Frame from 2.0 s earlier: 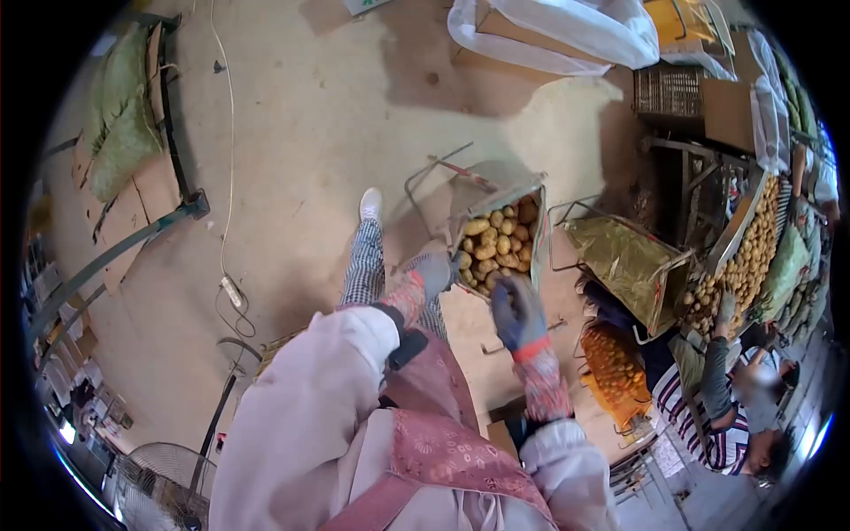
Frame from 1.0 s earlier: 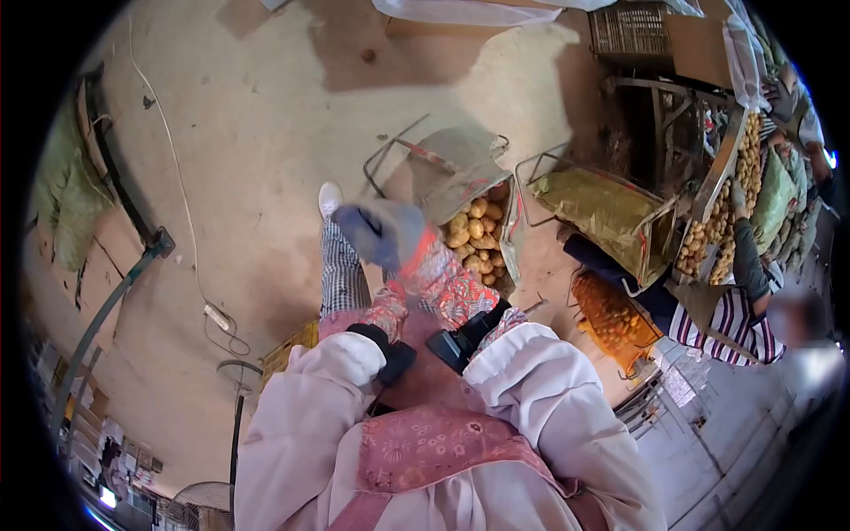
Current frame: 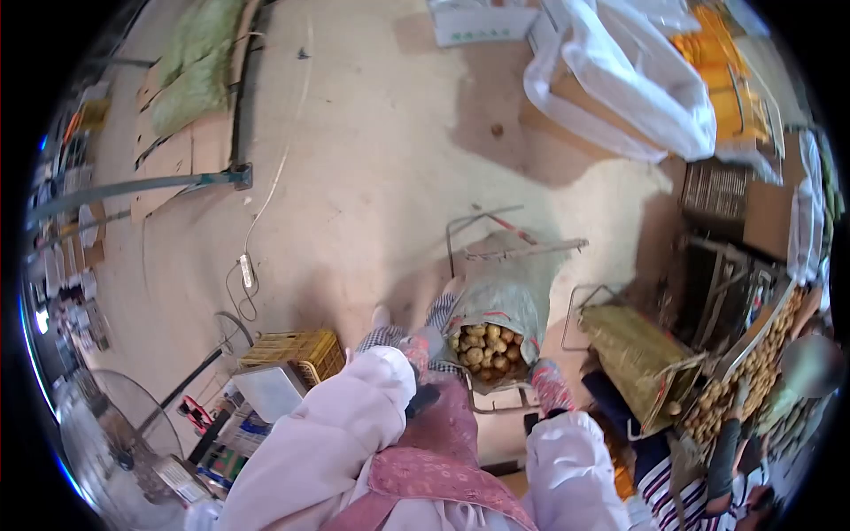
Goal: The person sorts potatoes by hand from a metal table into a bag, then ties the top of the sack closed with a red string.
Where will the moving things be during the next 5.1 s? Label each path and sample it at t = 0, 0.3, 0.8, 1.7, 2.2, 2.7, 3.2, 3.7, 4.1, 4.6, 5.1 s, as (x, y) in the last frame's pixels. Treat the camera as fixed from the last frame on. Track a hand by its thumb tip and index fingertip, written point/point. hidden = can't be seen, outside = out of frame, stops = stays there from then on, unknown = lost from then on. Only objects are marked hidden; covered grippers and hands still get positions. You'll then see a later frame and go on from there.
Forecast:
grey-green woven sack of potatoes: (495, 325) (474, 311) (313, 256) (216, 123) (195, 116) (196, 117) (166, 117) (167, 115) (175, 108) (165, 115) (164, 120)
red string: hidden hidden hidden hidden hidden (144, 140) (144, 140) (126, 121) (141, 118) (145, 124) (150, 130)
left hand: (434, 338)/(432, 337) (407, 315)/(404, 314) (260, 284)/(263, 280) (197, 175)/(204, 178) (167, 152)/(174, 152) (135, 157)/(142, 151) (139, 149)/(145, 147) (131, 101)/(131, 106) (123, 119)/(121, 122) (149, 122)/(152, 124) (135, 120)/(140, 122)
right hand: (531, 380)/(539, 366) (514, 377)/(522, 361) (334, 252)/(344, 239) (211, 80)/(219, 80) (199, 72)/(200, 75) (194, 74)/(202, 74) (155, 102)/(156, 105) (183, 119)/(178, 127) (155, 124)/(162, 120) (145, 130)/(156, 127) (157, 128)/(166, 132)

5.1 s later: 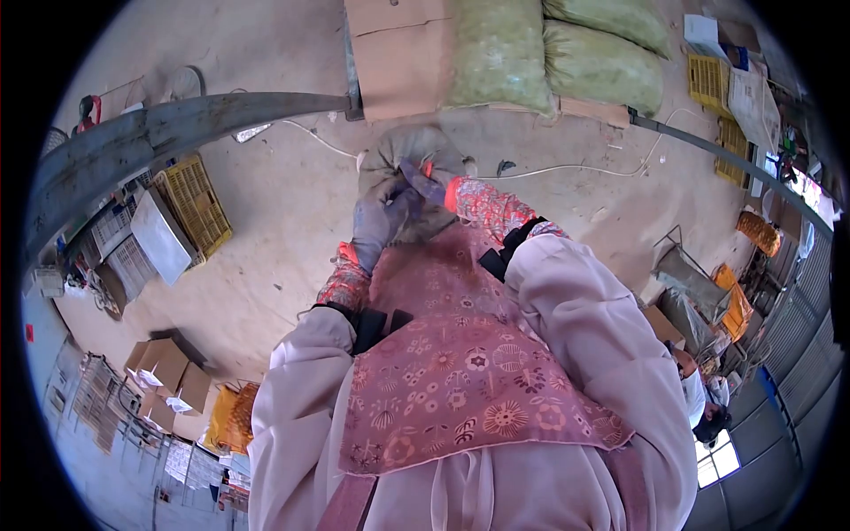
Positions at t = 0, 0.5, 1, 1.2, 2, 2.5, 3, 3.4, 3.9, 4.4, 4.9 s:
grey-green woven sack of potatoes: (412, 173) (407, 174) (407, 176) (408, 173) (409, 164) (407, 156) (414, 158) (416, 159) (416, 159) (438, 159) (426, 162)
red string: (389, 202) (418, 199) (413, 195) (417, 200) (413, 185) (406, 179) (416, 175) (414, 186) (424, 180) (427, 199) (418, 197)
left hand: (412, 188)/(409, 185) (409, 187)/(415, 181) (394, 186)/(395, 183) (404, 187)/(402, 183) (399, 187)/(403, 178) (401, 179)/(405, 172) (399, 165)/(410, 164) (416, 151)/(425, 146) (391, 155)/(393, 166) (416, 196)/(418, 187) (383, 157)/(383, 158)
right hand: (401, 169)/(391, 179) (396, 169)/(383, 186) (404, 166)/(397, 175) (403, 176)/(401, 184) (407, 198)/(413, 192) (410, 184)/(413, 176) (422, 187)/(424, 175) (462, 212)/(464, 207) (466, 170)/(452, 167) (434, 213)/(428, 218) (446, 200)/(436, 201)

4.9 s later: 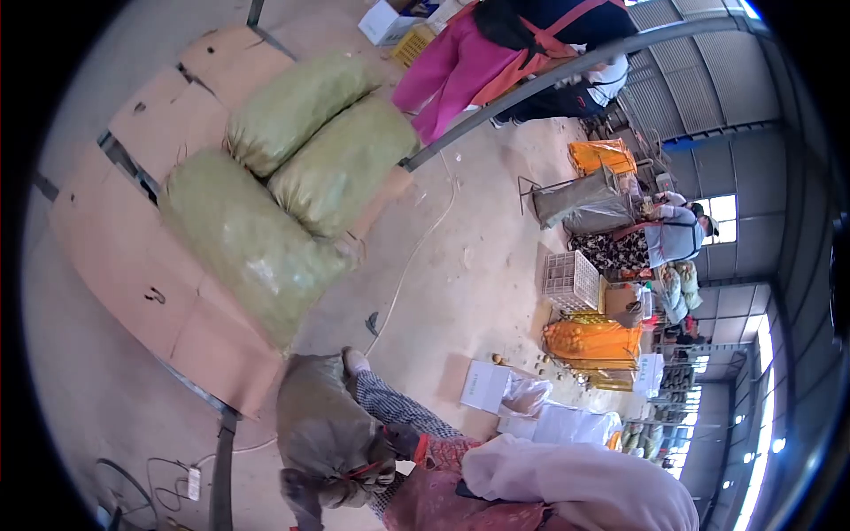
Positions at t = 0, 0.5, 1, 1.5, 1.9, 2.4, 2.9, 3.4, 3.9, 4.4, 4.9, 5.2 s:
red string: (356, 471) (337, 498) (307, 500) (333, 491) (352, 484) (338, 486) (328, 498) (328, 494) (337, 486) (345, 479) (353, 472) (345, 470)
left hand: (300, 471)/(301, 470) (340, 486)/(343, 480) (318, 491)/(338, 494) (299, 499)/(313, 506) (348, 509)/(362, 504) (311, 503)/(302, 493) (325, 471)/(328, 455) (327, 464)/(323, 452) (339, 466)/(330, 456) (338, 469)/(335, 459) (337, 475)/(338, 462) (330, 477)/(322, 462)
right hand: (375, 454)/(369, 458) (348, 471)/(325, 453) (357, 499)/(340, 492) (340, 486)/(337, 486) (349, 478)/(346, 476) (341, 474)/(337, 472) (351, 476)/(345, 471) (349, 471)/(337, 467) (351, 462)/(348, 450) (355, 457)/(347, 450) (363, 466)/(359, 455) (345, 460)/(351, 461)

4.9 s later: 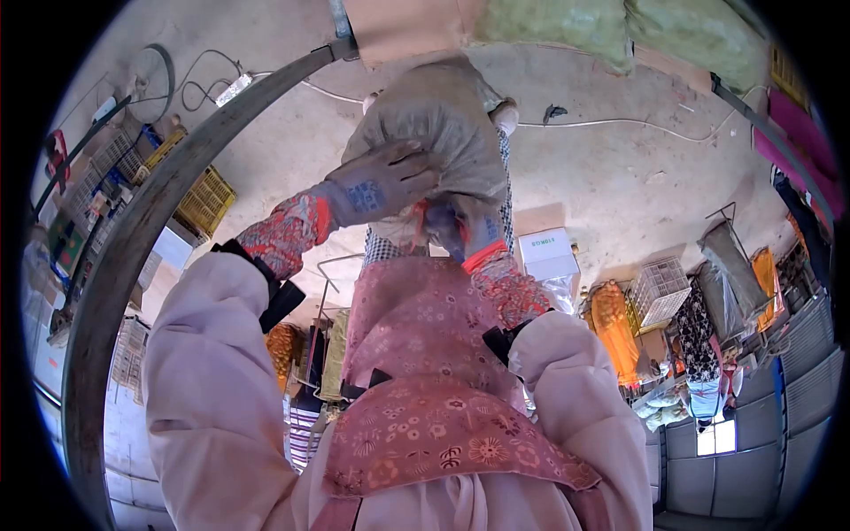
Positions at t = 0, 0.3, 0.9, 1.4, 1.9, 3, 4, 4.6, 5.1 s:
grey-green woven sack of potatoes: (429, 139) (428, 141) (421, 140) (420, 141) (418, 150) (407, 178) (406, 198) (433, 301) (423, 338)
left hand: (403, 197)/(422, 186) (395, 191)/(406, 168) (385, 202)/(391, 178) (376, 195)/(356, 170) (427, 238)/(408, 202) (428, 234)/(418, 216) (446, 251)/(441, 248) (473, 373)/(469, 361) (576, 473)/(545, 436)
right hand: (436, 214)/(444, 199) (426, 189)/(427, 196) (452, 164)/(447, 178) (457, 159)/(459, 160) (459, 213)/(454, 182) (423, 237)/(392, 227) (447, 246)/(435, 235) (490, 328)/(483, 317) (562, 388)/(527, 358)

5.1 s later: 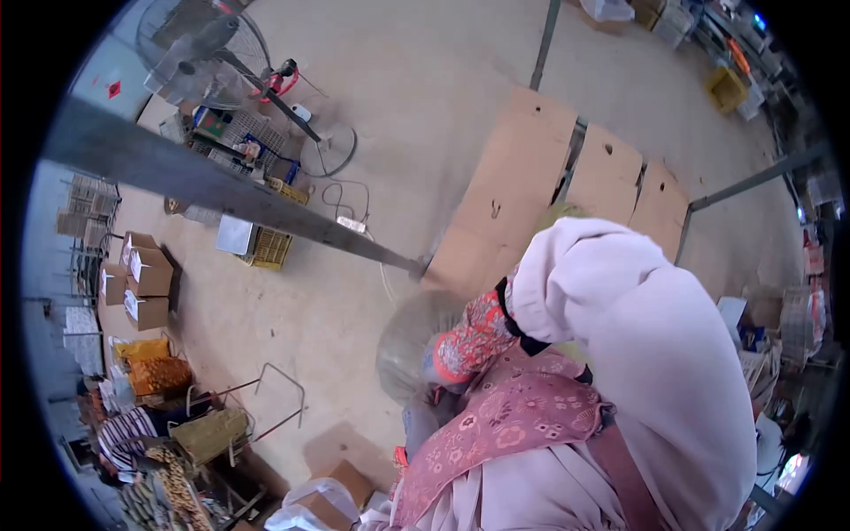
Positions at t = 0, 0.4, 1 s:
grey-green woven sack of potatoes: (425, 348) (487, 264) (479, 247)
red string: hidden (479, 324) (478, 288)
left hand: (456, 390)/(447, 386) (490, 329)/(483, 317) (486, 294)/(482, 293)
right hand: (455, 379)/(447, 371) (501, 329)/(496, 317) (497, 292)/(495, 286)

